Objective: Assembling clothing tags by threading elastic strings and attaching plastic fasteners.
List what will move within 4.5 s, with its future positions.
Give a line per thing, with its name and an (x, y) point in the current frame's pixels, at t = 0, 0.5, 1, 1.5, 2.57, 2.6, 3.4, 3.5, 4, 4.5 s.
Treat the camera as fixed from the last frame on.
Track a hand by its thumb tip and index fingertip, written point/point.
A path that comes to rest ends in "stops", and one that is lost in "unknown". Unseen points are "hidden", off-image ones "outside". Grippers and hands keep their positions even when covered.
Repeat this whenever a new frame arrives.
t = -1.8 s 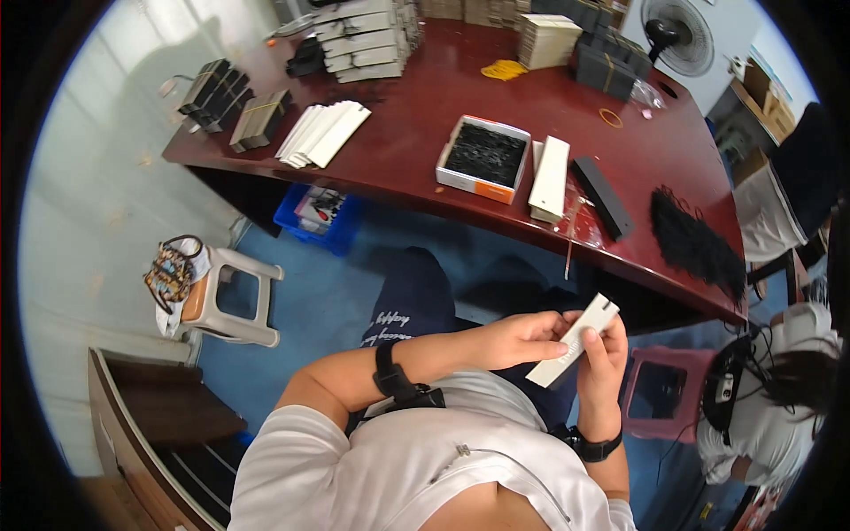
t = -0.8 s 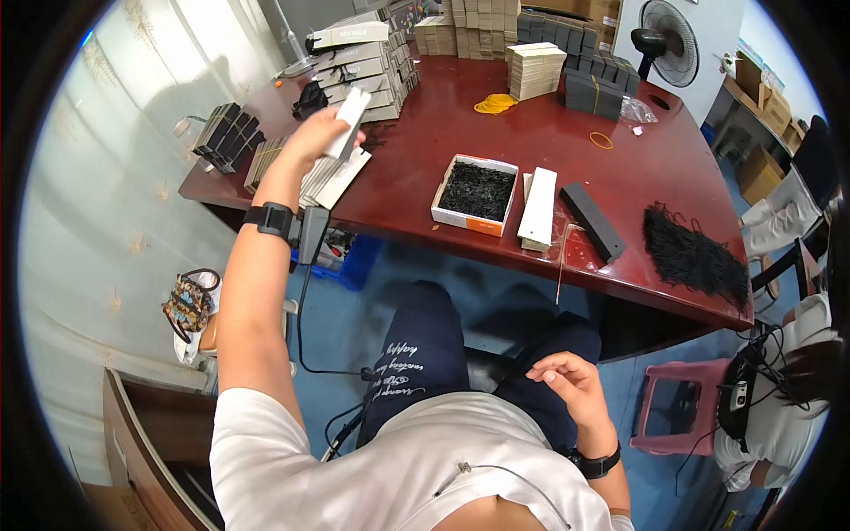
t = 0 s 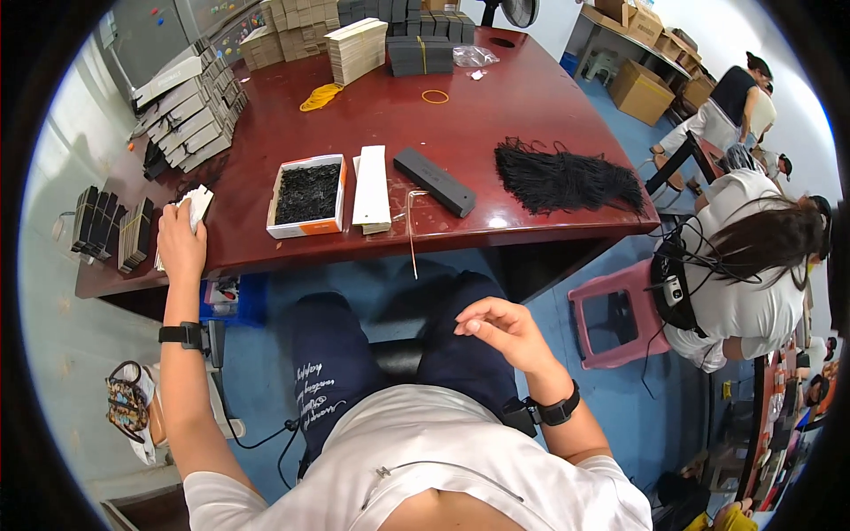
black card tag: (434, 179) (434, 179) (438, 173) (537, 235) (473, 292) (475, 290) (462, 279) (459, 277) (472, 294) (464, 290)
left hand: (195, 223)/(186, 200) (281, 213)/(281, 182) (376, 224)/(386, 209) (376, 223)/(383, 215) (152, 241)/(122, 239) (156, 239)/(125, 234) (136, 247)/(115, 236) (135, 240)/(113, 237) (71, 263)/(97, 274) (76, 224)/(94, 234)
right hand: (470, 326)/(462, 320) (470, 212)/(484, 192) (470, 192)/(484, 172) (568, 275)/(570, 268) (506, 287)/(516, 288) (506, 284)/(516, 286) (502, 276)/(504, 270) (498, 274)/(500, 267) (504, 257)/(506, 258) (491, 255)/(491, 259)

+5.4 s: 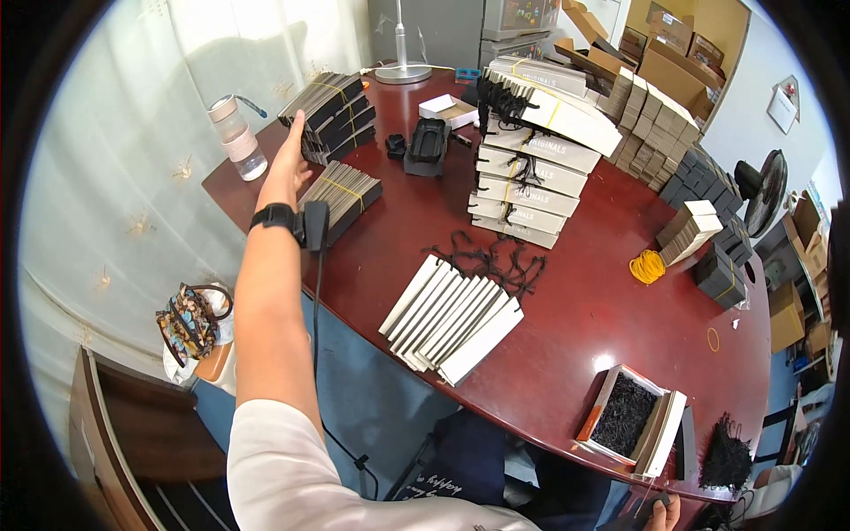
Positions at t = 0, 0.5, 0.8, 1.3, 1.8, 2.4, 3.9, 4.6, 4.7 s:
black card tag: (643, 514) (635, 513) (637, 518) (628, 520) outside (602, 528) (626, 497) hidden hidden
white card tag: (665, 434) (665, 434) (665, 434) (665, 434) (665, 434) (668, 438) (620, 507) (644, 504) (647, 505)
banded bundle of gray tags: (340, 199) (331, 194) (289, 184) (299, 205) stops
left hand: (303, 113)/(296, 140) (337, 213)/(310, 170) (294, 202)/(271, 164) (323, 195)/(308, 164) (599, 494)/(614, 484) (638, 470)/(669, 454) (619, 510)/(626, 506) (626, 491)/(645, 491) (614, 508)/(631, 508)
right hand: (660, 502)/(660, 495) (658, 499)/(655, 498) (659, 505)/(654, 505) (647, 512)/(648, 515) outside (614, 521)/(614, 516) (623, 499)/(624, 501) (663, 513)/(664, 513) (701, 497)/(702, 496)

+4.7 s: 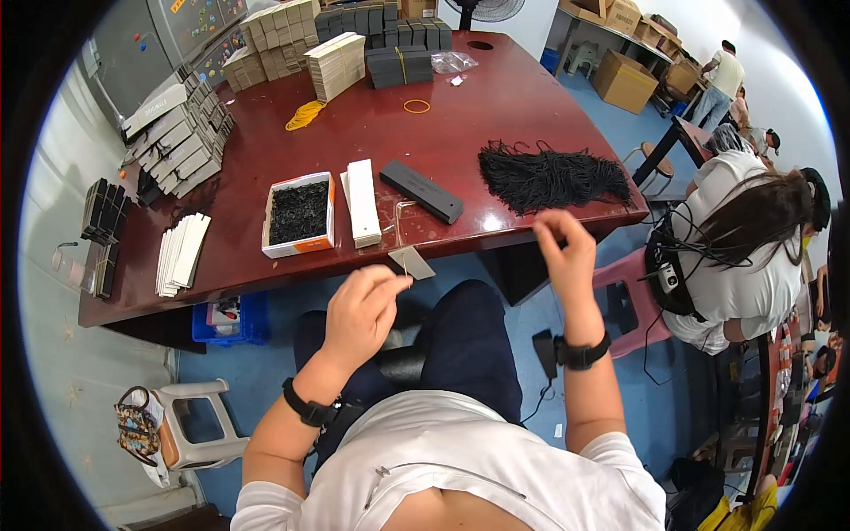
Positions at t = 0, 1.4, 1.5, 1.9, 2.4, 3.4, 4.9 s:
black elastic string: hidden (485, 238) (466, 255) (407, 309) (404, 315) (405, 320) (423, 336)
left hand: (392, 296)/(405, 283) (442, 257)/(441, 274) (388, 282)/(392, 303) (276, 303)/(279, 328) (396, 336)/(399, 294) (396, 320)/(406, 315) (403, 359)/(408, 345)
right hand: (540, 225)/(542, 222) (519, 233)/(520, 224) (533, 242)/(535, 236) (499, 295)/(499, 292) (462, 311)/(462, 322) (412, 320)/(407, 323) (436, 314)/(423, 304)

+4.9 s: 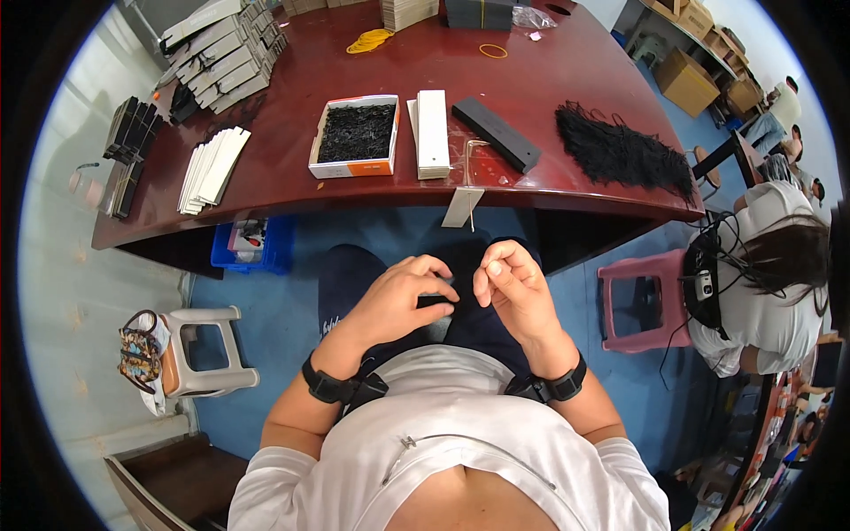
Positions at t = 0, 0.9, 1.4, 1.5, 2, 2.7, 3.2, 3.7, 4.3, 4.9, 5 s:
black elastic string: (473, 285) (465, 281) (461, 286) (462, 285) (464, 286) (471, 271) (484, 266) (479, 263) (475, 270) stops
small black fastener: hidden hidden hidden hidden (364, 125) (465, 270) (482, 272) (469, 263) (470, 268) stops
left hand: (444, 307)/(451, 293) (452, 276)/(451, 271) (374, 148)/(371, 139) (371, 144)/(367, 137) (360, 130)/(360, 124) (469, 285)/(465, 223) (477, 282)/(475, 274) (464, 272)/(457, 271) (467, 275)/(458, 272) (467, 280)/(463, 272) (462, 278)/(464, 264)
right hand: (495, 264)/(481, 250) (470, 282)/(467, 281) (467, 288)/(468, 291) (469, 288)/(469, 291) (470, 288)/(468, 291) (476, 276)/(474, 271) (489, 267)/(489, 264) (482, 269)/(484, 266) (479, 273)/(482, 274) stops

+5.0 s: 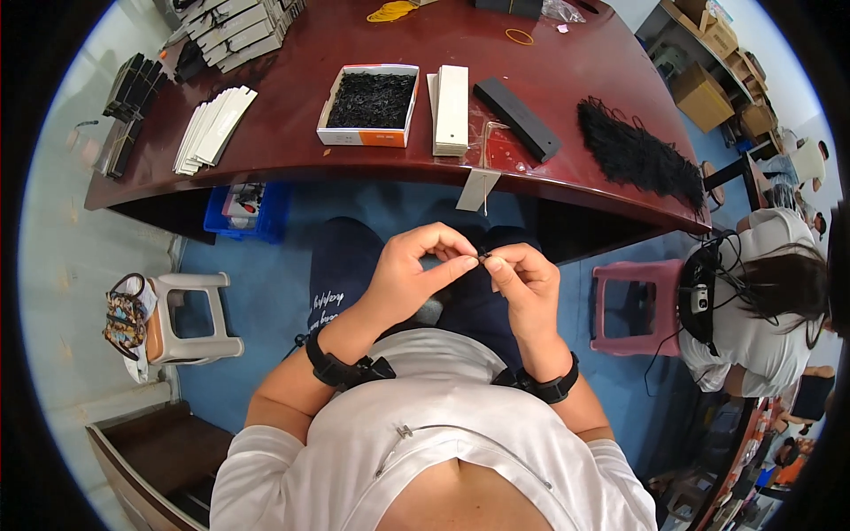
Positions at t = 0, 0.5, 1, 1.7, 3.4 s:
black elastic string: (482, 256) (474, 267) (467, 263) (458, 273) (445, 246)
small black fastener: (478, 258) (473, 262) (467, 256) (455, 270) (464, 265)
left hand: (469, 264)/(472, 250) (465, 265)/(469, 264) (459, 253)/(465, 255) (468, 289)/(470, 284) (457, 269)/(445, 268)
right hand: (488, 262)/(487, 261) (475, 271)/(470, 269) (471, 273)/(466, 266) (466, 269)/(472, 257) (470, 271)/(469, 270)

